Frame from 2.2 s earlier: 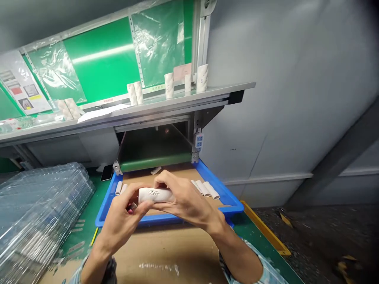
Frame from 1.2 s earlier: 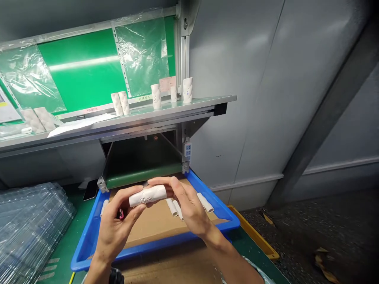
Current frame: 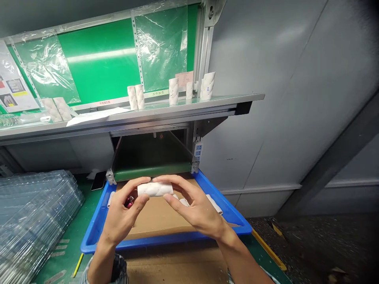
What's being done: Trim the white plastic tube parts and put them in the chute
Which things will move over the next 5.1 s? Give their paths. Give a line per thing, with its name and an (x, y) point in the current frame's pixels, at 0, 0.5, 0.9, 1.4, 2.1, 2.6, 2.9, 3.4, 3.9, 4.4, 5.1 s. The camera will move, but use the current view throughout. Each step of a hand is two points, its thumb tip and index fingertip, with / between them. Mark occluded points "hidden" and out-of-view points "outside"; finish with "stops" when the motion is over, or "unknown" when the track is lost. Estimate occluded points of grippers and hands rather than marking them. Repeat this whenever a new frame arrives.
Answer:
white plastic tube: (155, 189) (155, 191) (156, 192) (156, 198) (157, 199) (156, 197) (153, 196) (162, 205) (158, 203) (158, 202) (156, 200)
pink trimming knife: (129, 201) (127, 204) (127, 208) (126, 213) (127, 215) (126, 213) (139, 207) (142, 212) (126, 217) (127, 217) (140, 211)
left hand: (149, 191)/(148, 181) (149, 193)/(147, 185) (146, 196)/(147, 200) (160, 203)/(147, 210) (159, 203)/(147, 211) (158, 201)/(148, 210) (154, 202)/(153, 190) (156, 211)/(157, 197) (161, 207)/(146, 214) (158, 207)/(149, 218) (156, 206)/(147, 220)
right hand: (163, 193)/(156, 180) (160, 197)/(154, 183) (156, 199)/(152, 185) (155, 205)/(154, 191) (156, 202)/(158, 193) (156, 200)/(157, 191) (158, 203)/(153, 187) (163, 217)/(154, 202) (156, 209)/(156, 195) (159, 201)/(159, 195) (154, 206)/(153, 190)

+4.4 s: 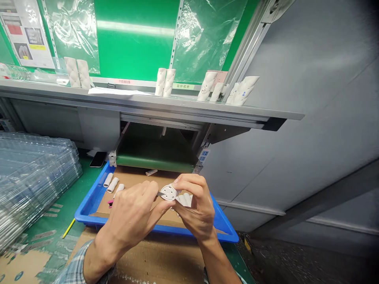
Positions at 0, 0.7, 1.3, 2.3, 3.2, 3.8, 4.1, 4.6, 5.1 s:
white plastic tube: (168, 192) (167, 190) (169, 185) (166, 187) (171, 183) (166, 184) (163, 186) stops
pink trimming knife: (133, 198) (148, 197) hidden (123, 194) (150, 213) (130, 191) (129, 193) (131, 195) (146, 197)
left hand: (169, 197)/(153, 204) (168, 196)/(152, 206) (155, 187)/(163, 169) (153, 189)/(163, 179) (169, 204)/(178, 198) (163, 187)/(149, 193) (168, 191)/(147, 195) (167, 190)/(151, 200) (167, 193)/(164, 182)
right hand: (168, 191)/(173, 186) (162, 194)/(168, 180) (168, 188)/(165, 174) (169, 188)/(162, 174) (179, 179)/(162, 165) (163, 187)/(160, 172) (162, 191)/(158, 175) (162, 190)/(160, 176) (168, 174)/(156, 172)

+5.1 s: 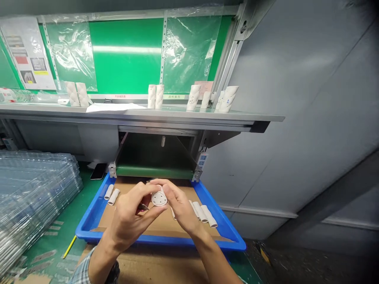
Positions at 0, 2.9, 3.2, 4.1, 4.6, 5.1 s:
white plastic tube: hidden (173, 197) (179, 202) (165, 192) (169, 196) (168, 199)
pink trimming knife: (143, 207) outside (146, 212) (139, 201) (141, 207) (140, 208)
left hand: (163, 202)/(160, 191) (119, 241)/(117, 224) (176, 207)/(170, 190) (161, 197)/(162, 183) (161, 203)/(168, 192) (162, 204)/(168, 194)
right hand: (164, 183)/(153, 182) (173, 203)/(173, 188) (183, 215)/(178, 193) (176, 197)/(167, 182) (185, 198)/(168, 187) (185, 202)/(169, 189)

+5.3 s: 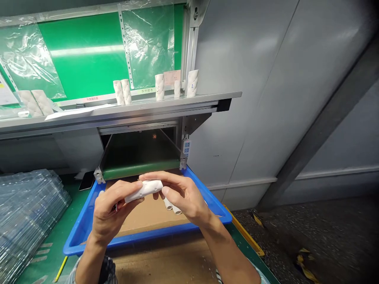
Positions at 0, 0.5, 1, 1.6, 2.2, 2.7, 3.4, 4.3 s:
pink trimming knife: (115, 207) (115, 204) (106, 206) (106, 208) (122, 201) (115, 203) (112, 201) (109, 208)
left hand: (141, 198)/(141, 186) (140, 194)/(138, 178) (140, 196)/(136, 181) (141, 195)/(135, 182) (141, 194)/(140, 179) (135, 191)/(136, 179) (134, 191)/(132, 198) (141, 197)/(133, 201)
right hand: (160, 189)/(142, 180) (153, 189)/(144, 177) (153, 190)/(144, 181) (153, 191)/(144, 183) (151, 189)/(146, 180) (151, 190)/(147, 169) (144, 193)/(135, 182) (143, 198)/(131, 184)

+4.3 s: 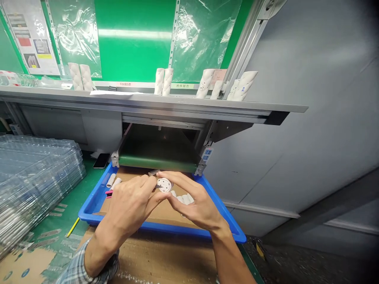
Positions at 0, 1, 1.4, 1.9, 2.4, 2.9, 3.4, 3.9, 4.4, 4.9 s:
white plastic tube: (164, 185) (169, 188) (168, 190) (167, 186) (172, 184) (172, 187) (172, 184) stops
pink trimming knife: (131, 190) (134, 196) (134, 197) (149, 198) (151, 204) (148, 202) hidden hidden hidden hidden
left hand: (167, 190)/(154, 191) (172, 194)/(155, 200) (172, 195)/(155, 203) (165, 193)/(165, 176) (165, 193)/(168, 189) (167, 195)/(160, 203) (158, 185)/(163, 168) (160, 188)/(173, 170) (157, 188)/(171, 174) (159, 188)/(170, 174)
right hand: (166, 192)/(157, 174) (169, 188)/(171, 181) (170, 188)/(172, 185) (167, 192)/(168, 177) (171, 188)/(173, 175) (171, 189)/(175, 179) (170, 188)/(176, 178) (170, 186)/(175, 177) stops

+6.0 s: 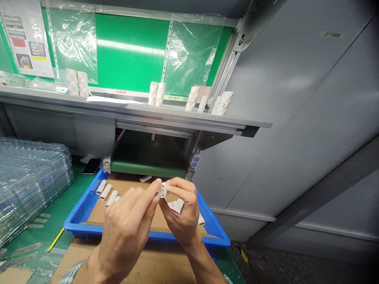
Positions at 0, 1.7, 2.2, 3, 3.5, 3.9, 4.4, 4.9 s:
white plastic tube: hidden hidden hidden (167, 204) (164, 211) (149, 198) (156, 188) (156, 187)
pink trimming knife: hidden hidden hidden (123, 201) (128, 193) (128, 191) (121, 195) (126, 195)

